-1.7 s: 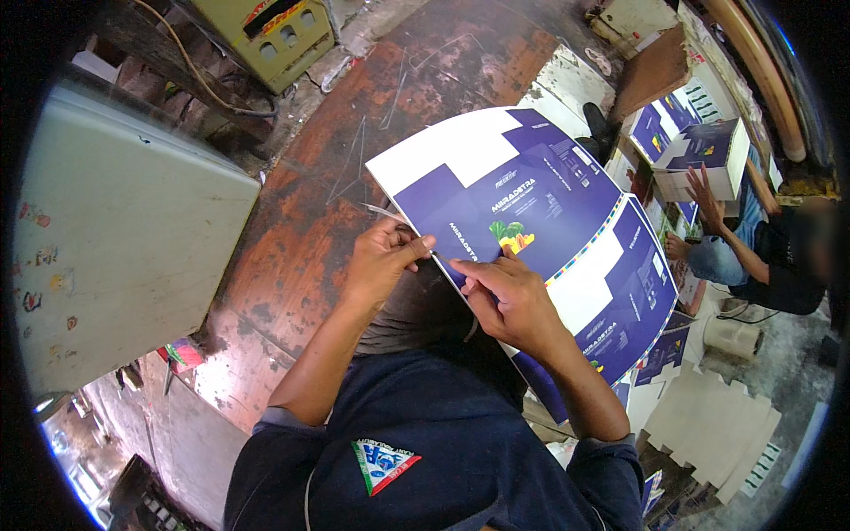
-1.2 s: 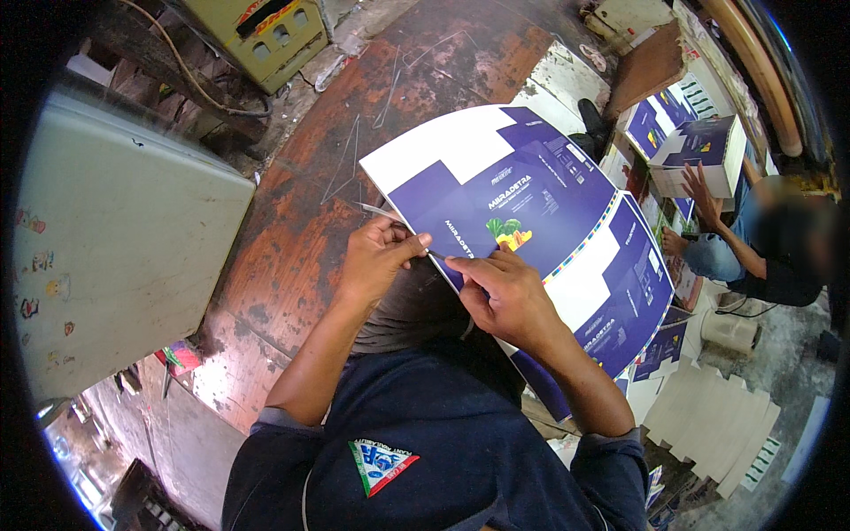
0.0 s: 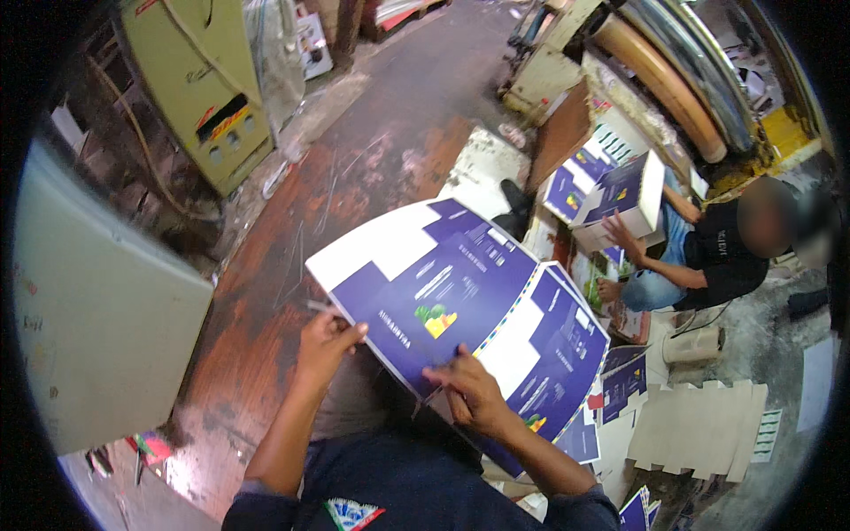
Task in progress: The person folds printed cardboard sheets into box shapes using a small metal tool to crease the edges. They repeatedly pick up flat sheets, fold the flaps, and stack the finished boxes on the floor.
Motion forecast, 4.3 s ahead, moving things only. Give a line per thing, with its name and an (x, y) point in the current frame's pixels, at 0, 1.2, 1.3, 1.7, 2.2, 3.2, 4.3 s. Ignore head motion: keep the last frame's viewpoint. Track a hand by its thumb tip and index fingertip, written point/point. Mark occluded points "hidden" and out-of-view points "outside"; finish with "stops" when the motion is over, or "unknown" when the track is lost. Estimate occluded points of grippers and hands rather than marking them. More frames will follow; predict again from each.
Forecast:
purple printed cardboard sheets: (485, 325) (479, 323) stops
small metal blade tool: (433, 393) (432, 345) (431, 344) (423, 346) (335, 296) (331, 302) (362, 330)
thin trimmed strip: (320, 307) (314, 257) (293, 222) hidden hidden hidden hidden
left hand: (364, 324)/(358, 314) (303, 243)/(285, 224) (276, 208)/(259, 200) (317, 263)/(312, 260) (321, 284)/(317, 270) (322, 283)/(317, 270) (333, 295)/(321, 280)
right hand: (446, 386)/(428, 372) (423, 394)/(421, 361) (422, 393)/(421, 361) (425, 384)/(416, 361) (365, 318)/(352, 297) (354, 315)/(344, 299) (380, 325)/(371, 321)

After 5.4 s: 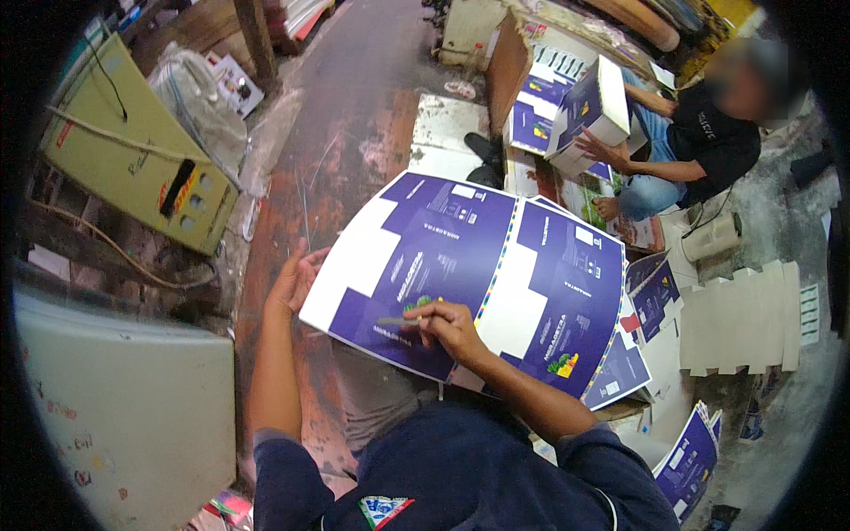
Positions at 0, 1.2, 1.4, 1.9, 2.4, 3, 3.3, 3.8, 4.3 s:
stack of purple printed cardboard sheets: hidden (328, 287) (334, 306) (387, 276) stops
small metal blade tool: (394, 321) (512, 271) (528, 247) (516, 228) (516, 228) (504, 329) (501, 362) (499, 367) (512, 347)
left hand: (305, 241)/(335, 253) (341, 341)/(339, 334) (345, 356)/(349, 353) (411, 372)/(385, 352) (442, 347)/(423, 320) (435, 336)/(419, 317) (430, 334)/(414, 316) (428, 334)/(414, 320) (425, 330)/(409, 310)
right hand: (423, 320)/(407, 316) (505, 293)/(500, 280) (517, 265)/(515, 251) (503, 251)/(502, 237) (514, 246)/(505, 234) (525, 344)/(513, 326) (522, 375)/(509, 362) (516, 380)/(504, 365) (509, 391)/(507, 366)

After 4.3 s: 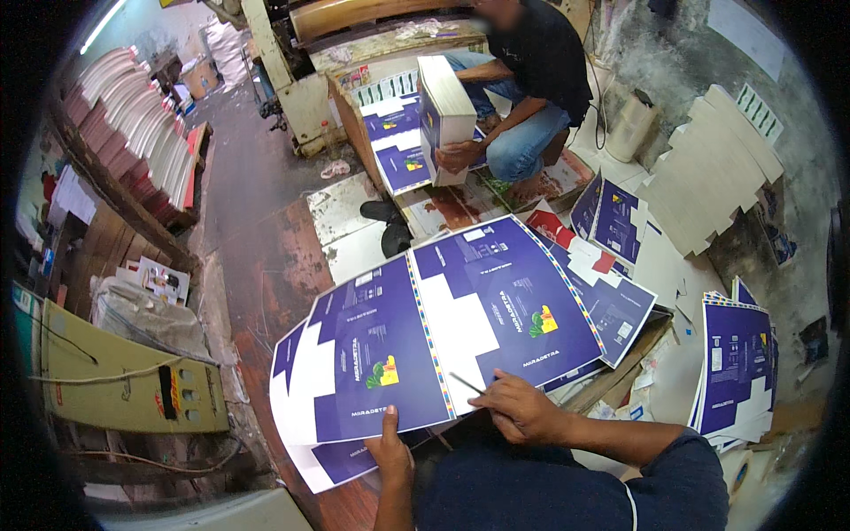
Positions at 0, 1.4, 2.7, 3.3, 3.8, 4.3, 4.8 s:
purple printed cardboard sheets: (428, 332) (414, 347) (480, 339) (648, 330) hidden (760, 389) (761, 388)
stack of purple printed cardboard sheets: (339, 461) (339, 461) (339, 461) (393, 346) (497, 328) (486, 325) (485, 328)
small metal blade tool: (467, 384) (325, 386) hidden hidden hidden hidden hidden
left hand: (392, 409)/(376, 399) (396, 435)/(386, 424) (388, 403)/(386, 390) (403, 397)/(395, 370) (412, 388)/(400, 366) (410, 390)/(397, 368) (408, 388)/(394, 370)
right hand: (490, 420)/(473, 402) (333, 416)/(336, 406) (553, 287)/(553, 277) (724, 342)/(719, 324) (798, 400)/(799, 397) (749, 386)/(746, 382) (684, 256)/(661, 250)

